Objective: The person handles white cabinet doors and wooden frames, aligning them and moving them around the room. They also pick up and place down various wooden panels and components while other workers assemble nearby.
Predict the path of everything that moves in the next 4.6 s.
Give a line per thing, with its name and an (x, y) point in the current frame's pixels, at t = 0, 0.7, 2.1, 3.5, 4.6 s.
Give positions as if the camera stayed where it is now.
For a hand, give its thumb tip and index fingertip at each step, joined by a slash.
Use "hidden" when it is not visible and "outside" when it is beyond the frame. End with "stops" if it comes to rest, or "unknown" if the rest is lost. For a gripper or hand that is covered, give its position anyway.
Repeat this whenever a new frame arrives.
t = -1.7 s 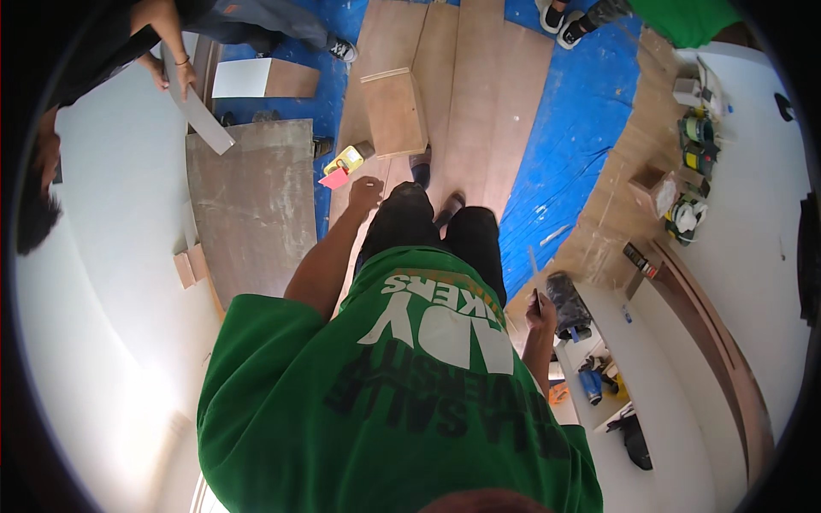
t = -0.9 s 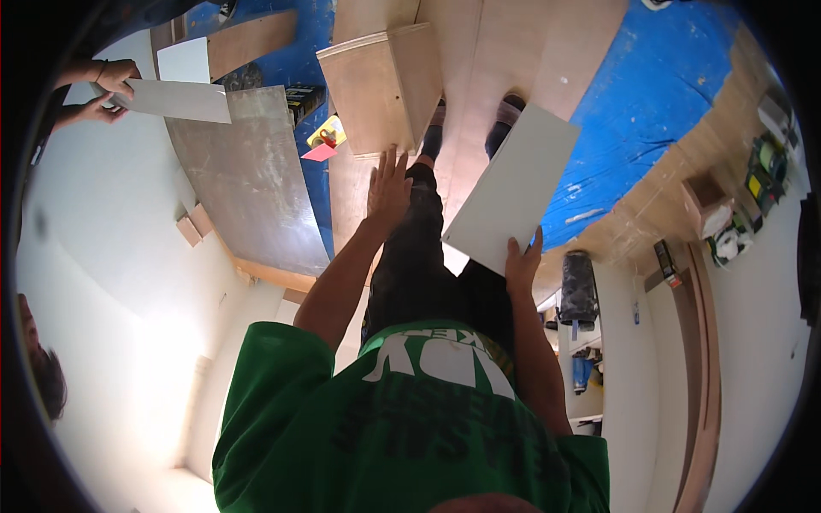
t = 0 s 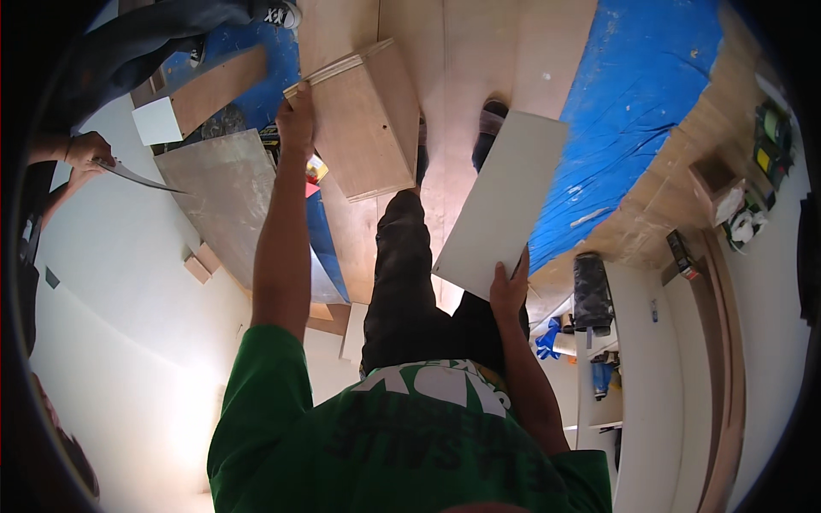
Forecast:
plywood drawer box with white interior: (359, 119) (409, 121) (487, 238) (506, 276) outside
white laminate sheets: (503, 205) (530, 226) (603, 156) (725, 264) hidden
left hand: (304, 84)/(310, 86) (441, 178)/(418, 166) (490, 406)/(490, 396) (363, 266)/(369, 223) (257, 417)/(218, 411)
right hand: (502, 265)/(527, 248) (539, 276)/(553, 260) (604, 219)/(606, 238) (588, 342)/(603, 339) outside

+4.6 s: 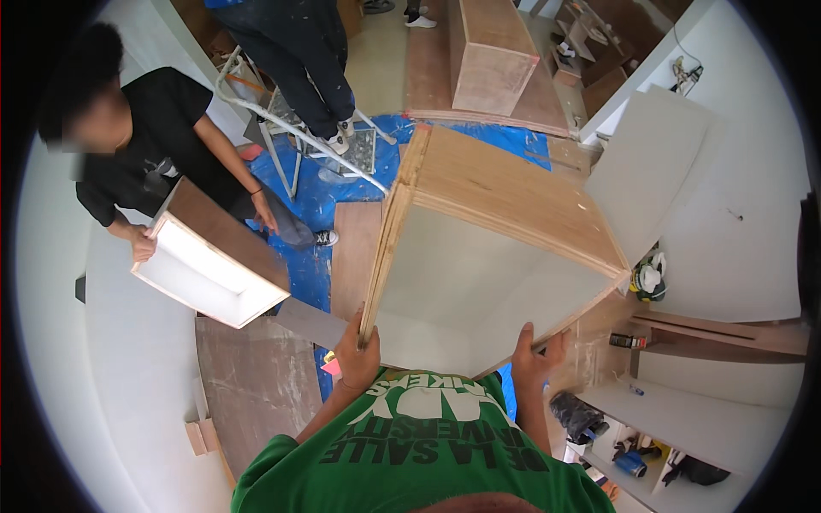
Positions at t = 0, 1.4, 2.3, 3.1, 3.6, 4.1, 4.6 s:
plywood drawer box with white interior: (485, 256) (506, 337) (532, 433) (507, 474) (437, 447) (400, 414) (401, 305)
white laminate sheets: (638, 192) (630, 332) (647, 461) (602, 484) (541, 422) (500, 440) (505, 395)
left hand: (372, 332)/(360, 310) (402, 366)/(407, 340) (425, 458)/(426, 440) outside/(541, 495) (402, 509)/(415, 474) (391, 461)/(391, 423) (391, 310)/(391, 299)
right hand: (529, 328)/(547, 314) (543, 390)/(553, 387) (537, 502)/(550, 501) (517, 506)/(547, 504) (531, 480)/(535, 469) (510, 480)/(512, 465) (518, 427)/(520, 415)

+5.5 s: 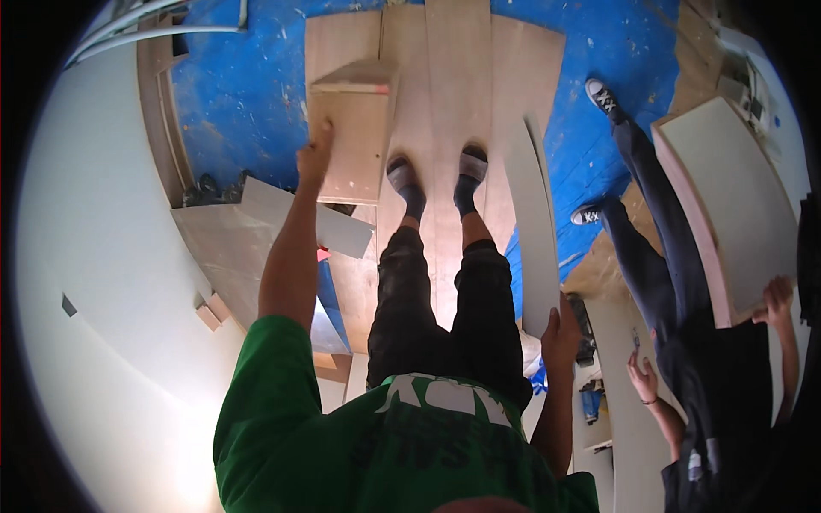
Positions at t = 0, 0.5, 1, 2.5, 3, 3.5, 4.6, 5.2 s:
plywood drawer box with white interior: (351, 132) (342, 118) (349, 114) (340, 114) stops
white laminate sheets: (535, 224) (511, 210) (478, 221) (472, 211) stops
left hand: (325, 118)/(321, 125) (364, 108)/(332, 81) (362, 108)/(325, 81) (363, 99)/(347, 70) (360, 98)/(341, 69) (362, 97)/(340, 70) (365, 102)/(350, 73) (363, 108)/(352, 79)
right hand: (556, 311)/(561, 292) (532, 278)/(535, 265) (489, 280)/(493, 270) (482, 267)/(489, 260) (482, 271)/(490, 265) (483, 272)/(490, 265) (485, 268)/(494, 260) (480, 270)/(486, 262)

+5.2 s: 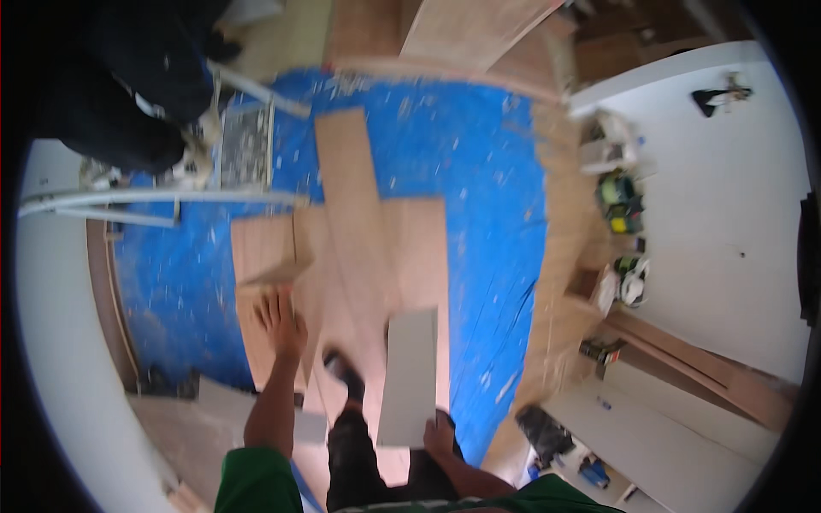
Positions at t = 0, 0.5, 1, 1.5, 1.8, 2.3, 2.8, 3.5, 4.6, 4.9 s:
right hand: (432, 422)/(434, 414) (434, 402)/(436, 396) (439, 400)/(440, 394) (439, 405)/(443, 396) (437, 411)/(440, 400) (431, 412)/(433, 402) (432, 413)/(434, 406) (428, 417)/(432, 409) stops

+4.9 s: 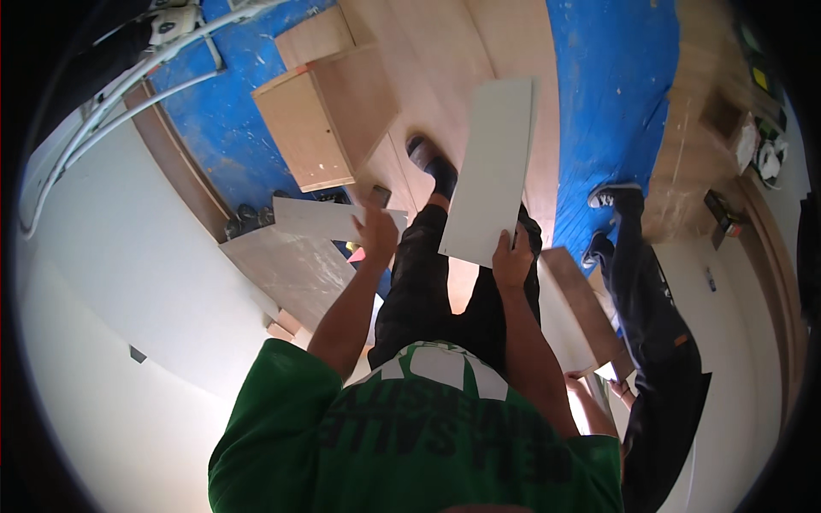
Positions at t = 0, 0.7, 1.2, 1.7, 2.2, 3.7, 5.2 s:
white laminate sheets: (490, 173) (566, 154) (582, 80) (559, 18) outside (494, 93) (542, 66)
left hand: (387, 223)/(379, 206) (338, 238)/(334, 219) (404, 243)/(407, 246) (384, 248)/(382, 236) (562, 251)/(555, 242) (564, 274)/(559, 261) (551, 257)/(542, 256)
right hand: (507, 232)/(516, 222) (594, 189)/(593, 180) (614, 105)/(608, 94) (626, 19)/(618, 23) outside (510, 21)/(520, 21) (585, 32)/(587, 26)

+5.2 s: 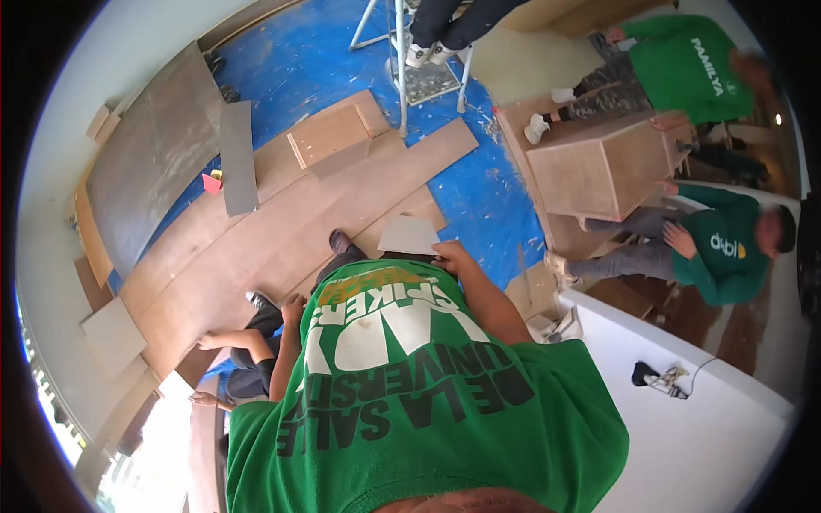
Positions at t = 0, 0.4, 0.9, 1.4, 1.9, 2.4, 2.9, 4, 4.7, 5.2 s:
white laminate sheets: (408, 236) (417, 242) (412, 241) (410, 236) (415, 239) (385, 214) (342, 229) (335, 301) (324, 285) (301, 259)
left hand: (307, 301)/(302, 296) (300, 267)/(298, 261) (302, 301)/(301, 294) (286, 282)/(287, 282) (304, 247)/(298, 237) (375, 254)/(376, 226) (330, 258)/(332, 247) (332, 325)/(330, 329) (327, 304)/(322, 311) (299, 291)/(299, 298)
right hand: (433, 245)/(436, 246) (440, 251)/(441, 252) (433, 254)/(434, 255) (426, 246)/(428, 247) (429, 244)/(426, 242) (388, 224)/(384, 224) (368, 225)/(363, 229) (361, 163)/(358, 150) outside (372, 133)/(367, 114)

